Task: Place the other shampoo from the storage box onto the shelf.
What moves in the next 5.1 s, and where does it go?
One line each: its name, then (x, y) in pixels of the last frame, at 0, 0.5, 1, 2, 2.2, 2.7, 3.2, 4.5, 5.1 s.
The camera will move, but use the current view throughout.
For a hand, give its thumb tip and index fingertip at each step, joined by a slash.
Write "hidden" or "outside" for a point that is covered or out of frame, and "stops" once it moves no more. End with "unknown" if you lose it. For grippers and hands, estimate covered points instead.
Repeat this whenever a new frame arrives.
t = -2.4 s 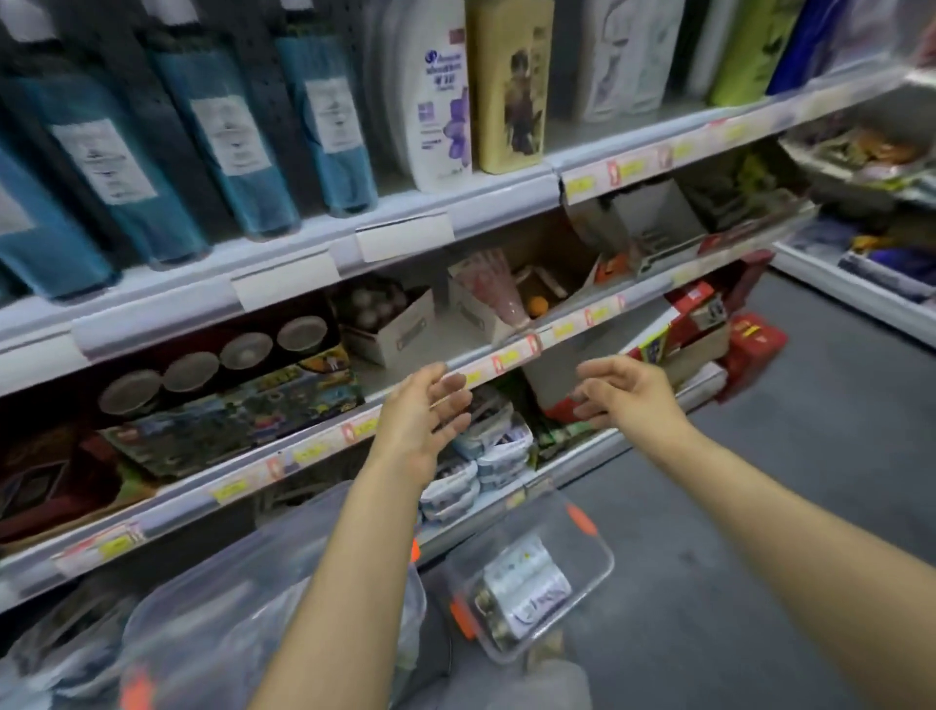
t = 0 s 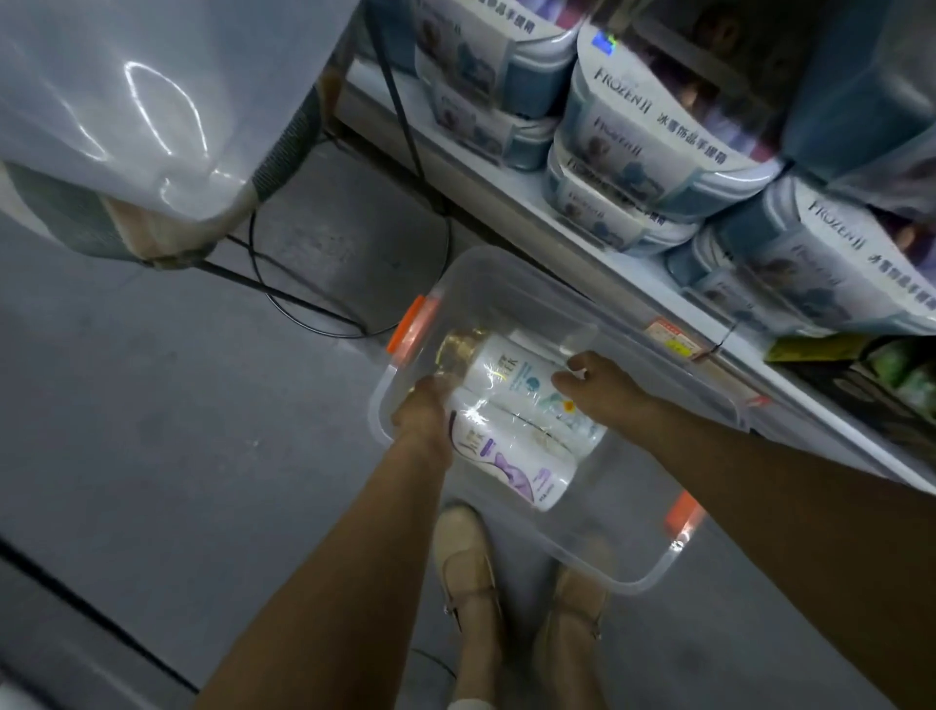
wrapped twin pack of white pump bottles (purple label, teal label): (522, 420) (537, 418) (570, 448) hidden hidden hidden hidden hidden hidden
left hand: (439, 379)/(450, 385) (445, 371)/(457, 380) (462, 322)/(491, 339) unknown
right hand: (551, 377)/(566, 366) (555, 378)/(576, 393) (623, 425)/(602, 443) unknown

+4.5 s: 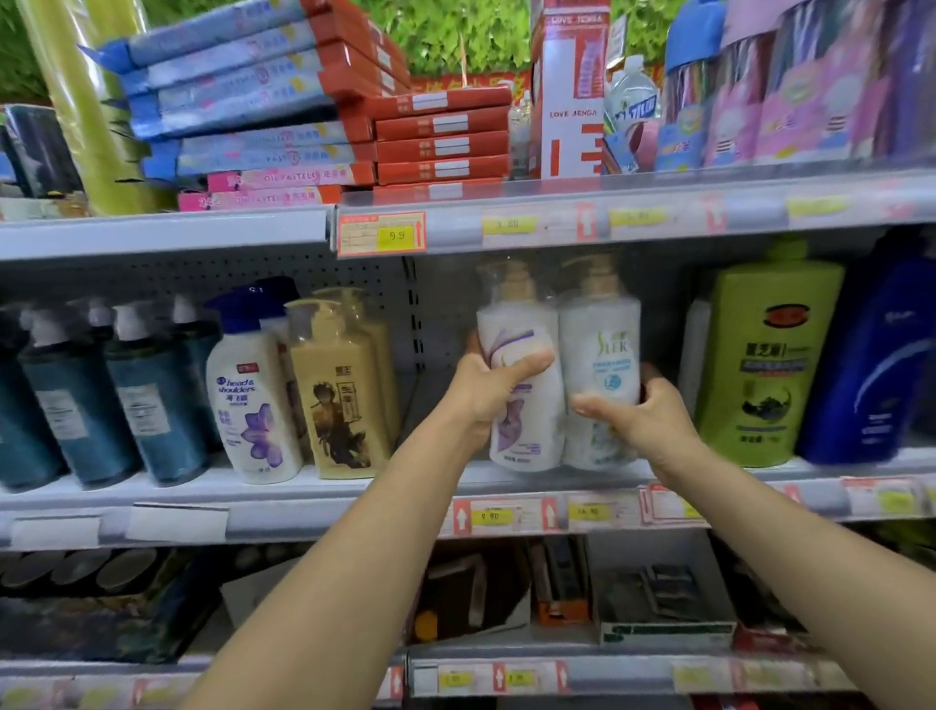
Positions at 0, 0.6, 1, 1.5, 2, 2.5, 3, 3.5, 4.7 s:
wrapped twin pack of white pump bottles (purple label, teal label): (560, 373) (564, 384) (567, 383) (596, 372) (600, 368) (607, 365) stops
left hand: (558, 355)/(519, 346) (562, 411)/(543, 399) (568, 432)/(546, 406) (614, 417)/(571, 389) (571, 404)/(516, 417) (414, 478)/(420, 475) outside outside outside
right hand: (571, 406)/(600, 377) (573, 420)/(599, 391) (576, 425)/(591, 404) (609, 406)/(643, 367) (614, 420)/(669, 386) (478, 499)/(458, 485) outside outside outside

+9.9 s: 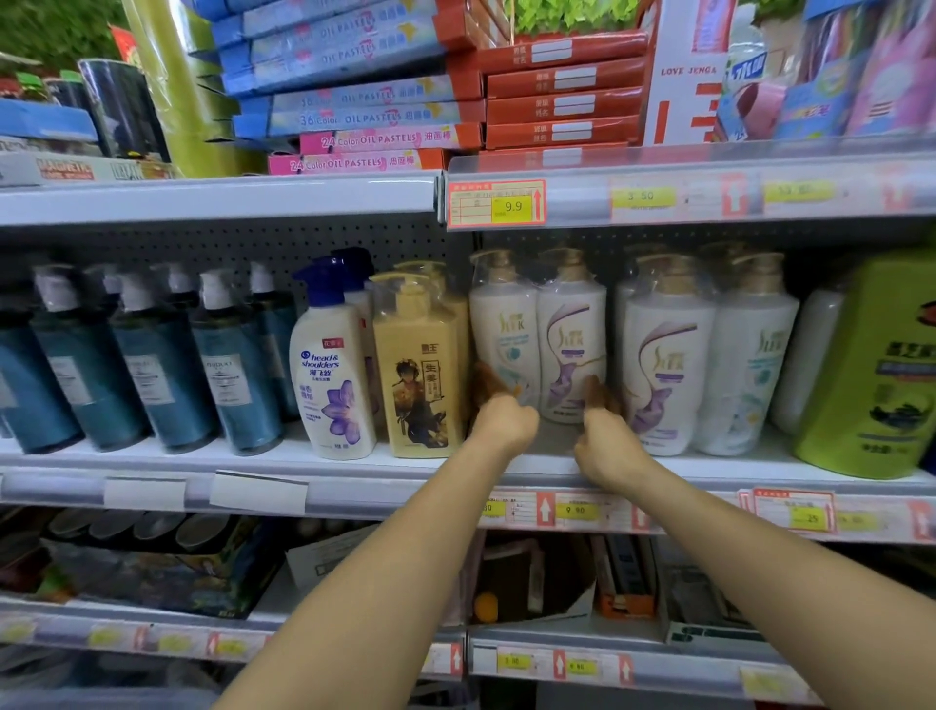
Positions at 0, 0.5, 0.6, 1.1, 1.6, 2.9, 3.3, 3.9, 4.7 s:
wrapped twin pack of white pump bottles (teal label, purple label): (538, 341) (538, 338) (531, 275) stops
left hand: (527, 410)/(513, 392) (534, 404)/(507, 392) (519, 407)/(501, 391) (311, 595)/(334, 596) outside outside outside outside outside
right hand: (583, 438)/(598, 370) (580, 428)/(581, 399) (565, 422)/(563, 391) (392, 619)/(375, 608) outside outside outside outside outside

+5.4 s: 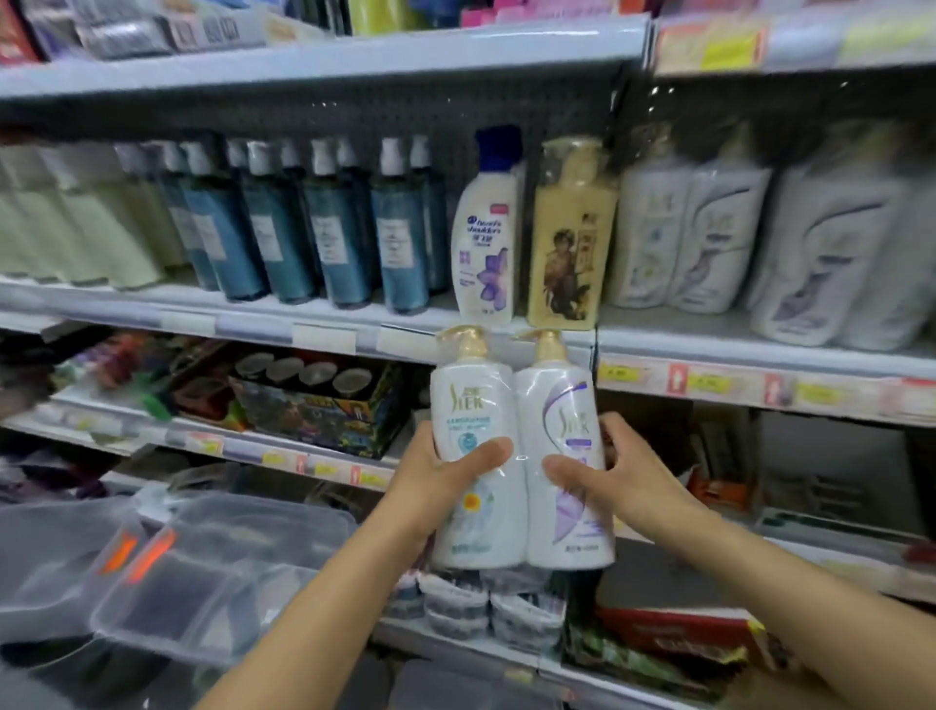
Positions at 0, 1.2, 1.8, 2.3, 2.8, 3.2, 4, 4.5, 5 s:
wrapped twin pack of white pump bottles (teal label, purple label): (521, 457) (690, 256) (681, 256) (675, 256) (672, 255) (661, 249) stops
left hand: (507, 448)/(500, 437) (697, 267)/(650, 234) (688, 258)/(619, 221) (680, 263)/(610, 217) (678, 271)/(618, 218) (759, 321)/(707, 236) (853, 287)/(798, 259) (862, 278)/(774, 248) outside/(803, 226)
right hand: (543, 466)/(572, 434) (725, 279)/(769, 266) (740, 290)/(783, 249) (754, 279)/(786, 241) (780, 294)/(798, 235) (871, 272)/(895, 236) outside outside outside

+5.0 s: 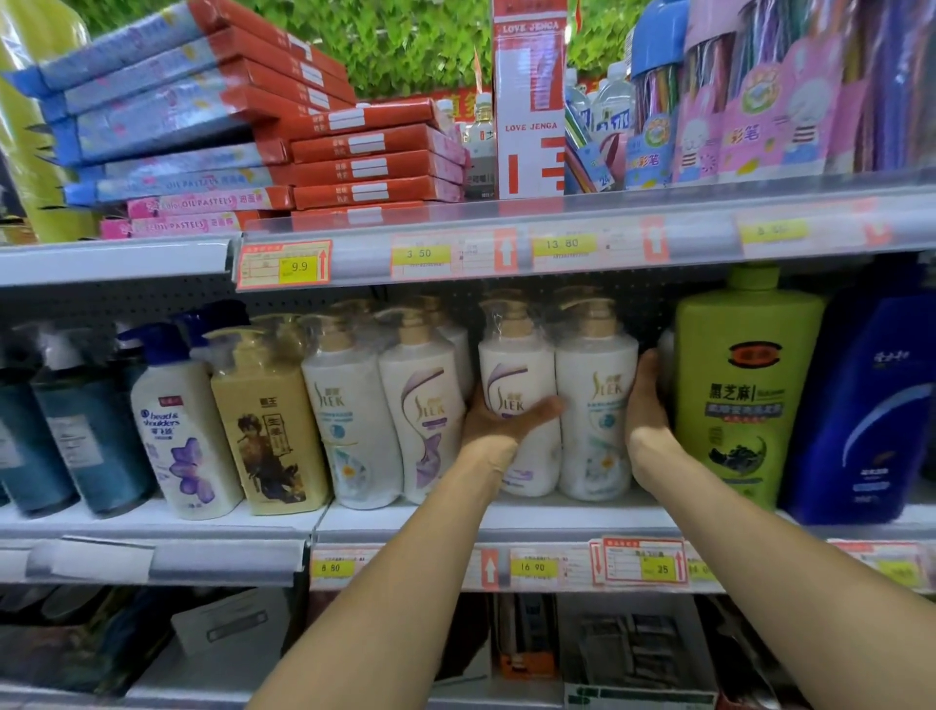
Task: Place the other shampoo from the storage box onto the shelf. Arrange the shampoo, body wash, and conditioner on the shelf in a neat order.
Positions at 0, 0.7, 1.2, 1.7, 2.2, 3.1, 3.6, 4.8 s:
wrapped twin pack of white pump bottles (purple label, teal label): (559, 405) (559, 414) (553, 419) (546, 423) hidden hidden hidden hidden
left hand: (574, 397)/(514, 381) (572, 407)/(511, 390) (537, 431)/(492, 429) (337, 470)/(322, 449) outside outside outside outside
right hand: (652, 347)/(652, 370) (665, 360)/(655, 389) (589, 400)/(626, 353) (372, 456)/(357, 412) outside outside outside outside

